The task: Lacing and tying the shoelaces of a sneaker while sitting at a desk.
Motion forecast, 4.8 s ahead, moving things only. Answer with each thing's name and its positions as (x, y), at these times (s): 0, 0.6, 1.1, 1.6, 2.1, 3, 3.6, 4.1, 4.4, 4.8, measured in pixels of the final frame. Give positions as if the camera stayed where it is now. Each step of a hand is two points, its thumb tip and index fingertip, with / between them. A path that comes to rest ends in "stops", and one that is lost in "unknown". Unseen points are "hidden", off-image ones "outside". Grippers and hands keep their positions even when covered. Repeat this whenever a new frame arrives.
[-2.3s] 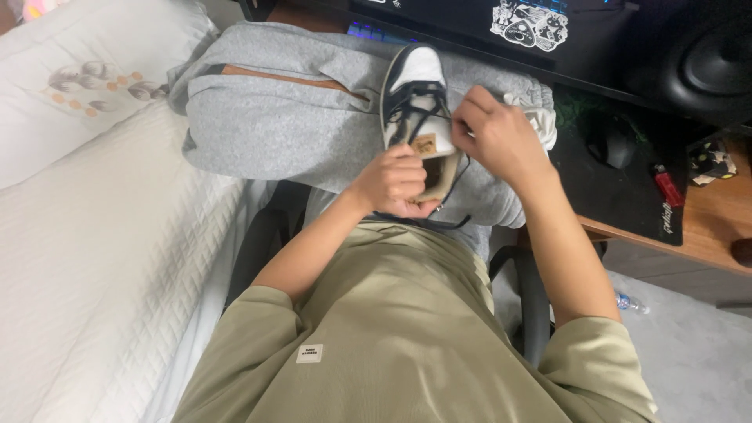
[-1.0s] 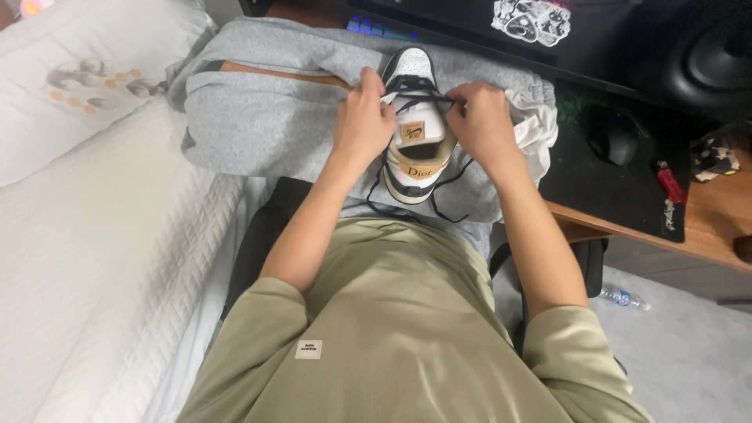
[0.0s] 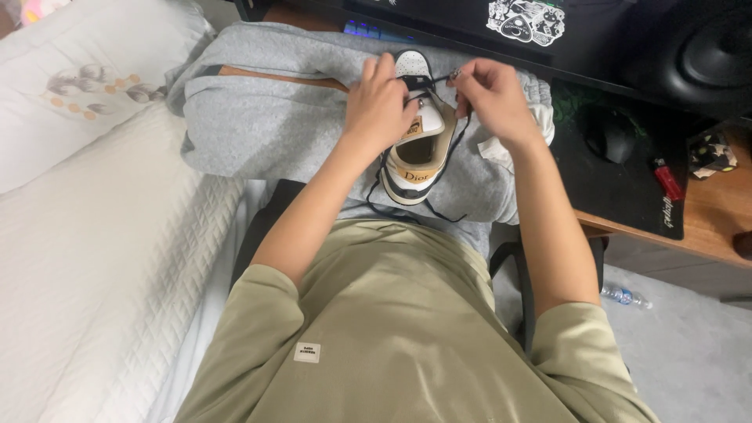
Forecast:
black shoelace: (437, 85) (453, 78) (413, 82) (402, 72) (399, 52) (386, 30) (396, 40) (407, 69) (406, 83) (404, 84)
left hand: (419, 102)/(398, 109) (414, 78)/(411, 83) (398, 51)/(415, 53) (380, 66)/(407, 67) (369, 41)/(400, 40) (350, 50)/(357, 35) (337, 81)/(338, 76) (339, 126)/(336, 134) (356, 117)/(354, 118) (329, 79)/(333, 78)
right hand: (455, 78)/(456, 89) (478, 65)/(482, 64) (469, 76)/(469, 65) (412, 70)/(410, 76) (414, 51)/(410, 46) (427, 23)/(412, 8) outside/(475, 22) outside/(504, 11) (462, 8)/(461, 31) (428, 75)/(420, 58)

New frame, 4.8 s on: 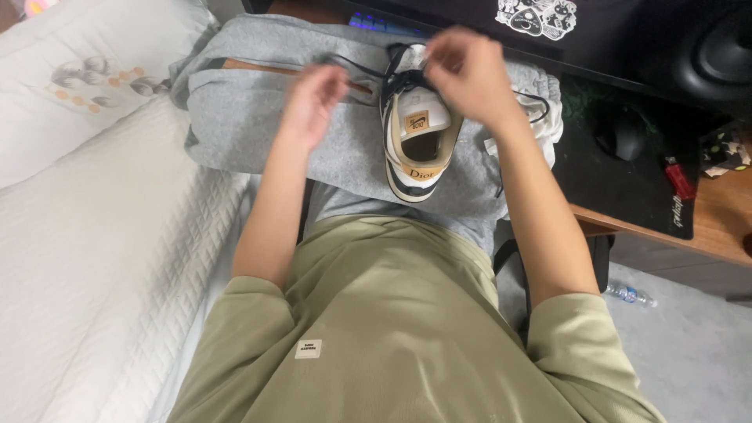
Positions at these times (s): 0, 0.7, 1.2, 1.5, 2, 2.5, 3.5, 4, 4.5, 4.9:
black and white sneaker: (418, 122) (427, 119) (443, 118) (443, 88) (425, 91) (423, 91) (423, 95) (422, 95) (420, 100) (420, 105)
black shoelace: (409, 78) (410, 80) (432, 74) (434, 55) (411, 70) (410, 73) (408, 76) (407, 76) (400, 81) (398, 80)
left hand: (333, 72)/(337, 71) (392, 94)/(392, 96) (427, 76)/(428, 85) (427, 84)/(428, 86) (406, 103)/(405, 109) (410, 109)/(408, 116) (405, 106)/(405, 113) (404, 106)/(405, 112) (395, 104)/(395, 114) (399, 101)/(401, 109)
right hand: (434, 68)/(426, 51) (445, 92)/(436, 94) (474, 100)/(452, 94) (487, 84)/(465, 79) (459, 94)/(440, 87) (457, 103)/(433, 94) (455, 100)/(429, 94) (453, 106)/(427, 98) (426, 108)/(408, 99) (423, 87)/(408, 83)

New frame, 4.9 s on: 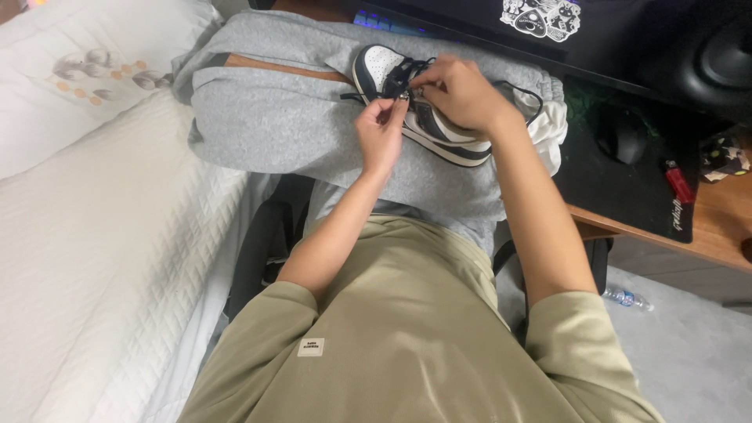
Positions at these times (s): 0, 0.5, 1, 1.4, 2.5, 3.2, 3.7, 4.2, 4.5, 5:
black and white sneaker: (425, 106) (423, 107) (424, 106) (425, 106) (428, 104) (440, 99) (430, 94) (415, 110) (389, 123) (386, 126)
black shoelace: (403, 80) (401, 82) (402, 81) (402, 83) (395, 93) (413, 79) (437, 77) (431, 88) (430, 103) (421, 121)
left hand: (404, 101)/(405, 109) (404, 99)/(402, 110) (396, 99)/(396, 111) (378, 98)/(381, 100) (425, 170)/(428, 145) (463, 158)/(469, 126) (462, 172)/(451, 156) (433, 199)/(418, 182) (406, 213)/(390, 196) (406, 219)/(389, 205)
right hand: (428, 88)/(412, 84) (415, 98)/(416, 97) (429, 84)/(422, 83) (432, 84)/(423, 82) (442, 79)/(434, 75) (476, 56)/(466, 51) (575, 26)/(583, 29) (572, 48)/(572, 54) (677, 41)/(658, 38) (623, 80)/(624, 71)

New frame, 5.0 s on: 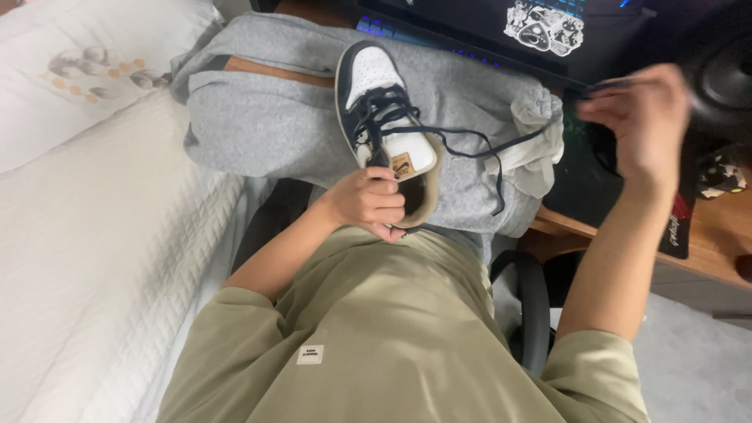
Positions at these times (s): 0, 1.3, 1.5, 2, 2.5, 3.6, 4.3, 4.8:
black and white sneaker: (388, 132) (419, 133) (426, 135) stops
black shoelace: (423, 127) (416, 104) (424, 104) (429, 104) (426, 112) (442, 109) (482, 110) (482, 119)
left hand: (405, 226)/(389, 211) (429, 213)/(415, 192) (424, 215)/(413, 188) (424, 181)/(427, 153) (407, 126)/(399, 122) (415, 120)/(427, 102) (409, 114)/(423, 100) (412, 115)/(425, 99)
right hand: (627, 93)/(628, 84) (439, 114)/(444, 113) (460, 106)/(461, 111) (464, 126)/(470, 102) (465, 125)/(469, 101) (477, 113)/(474, 115) (585, 108)/(591, 96) (623, 94)/(621, 82)

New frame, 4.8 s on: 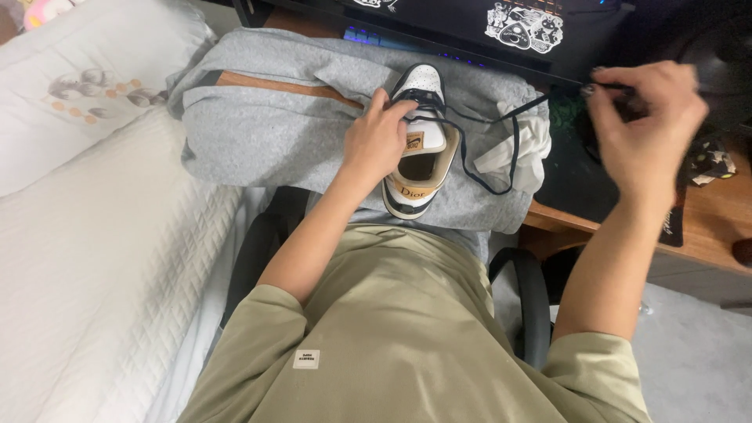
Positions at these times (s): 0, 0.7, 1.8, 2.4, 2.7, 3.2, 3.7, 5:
black and white sneaker: (418, 139) (402, 133) (395, 129) stops
black shoelace: (468, 120) (427, 108) (434, 110) (444, 109) (436, 111) (459, 98) (470, 98) (448, 92)
left hand: (400, 120)/(412, 104) (380, 99)/(401, 96) (438, 69)/(429, 82) (467, 45)/(472, 64) (413, 69)/(434, 66) (445, 65)/(440, 78) (467, 61)/(470, 71) (420, 56)/(422, 60)
right hand: (600, 87)/(597, 76) (653, 59)/(631, 38) (568, 110)/(559, 108) (422, 77)/(419, 80) (429, 79)/(421, 76) (477, 63)/(476, 67) (490, 72)/(492, 81) (484, 93)/(475, 111)

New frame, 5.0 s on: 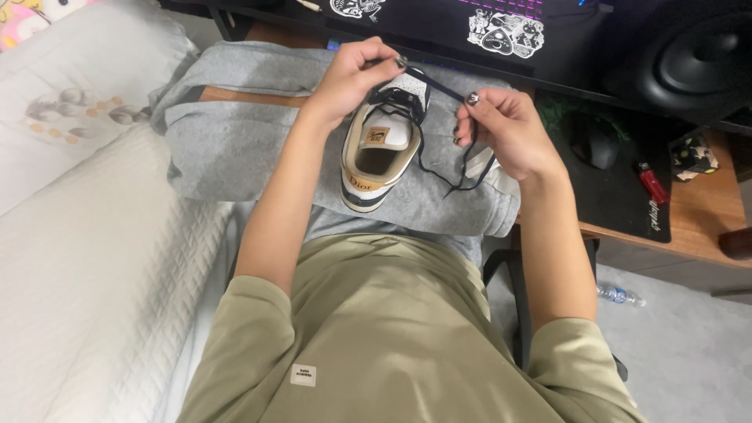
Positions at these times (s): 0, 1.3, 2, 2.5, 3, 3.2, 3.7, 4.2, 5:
black and white sneaker: (384, 137) (384, 137) (386, 138) (369, 134) (367, 135) (368, 135) (380, 142) stops
black shoelace: (432, 100) (427, 122) (423, 119) (394, 101) (390, 97) (387, 95) (406, 105) (401, 108) (411, 112)
left hand: (403, 65)/(405, 69) (338, 53)/(335, 49) (410, 115)/(397, 116) (376, 96)/(371, 110) (366, 88)/(372, 99) (353, 86)/(364, 73) (395, 114)/(405, 111) (366, 107)/(366, 121) (387, 116)/(393, 134)
right hand: (468, 100)/(459, 119) (482, 129)/(472, 131) (448, 101)/(441, 94) (404, 79)/(404, 67) (404, 94)/(406, 81) (397, 95)/(399, 84) (418, 105)/(422, 93) (418, 112)/(421, 101) (420, 118)/(422, 108)

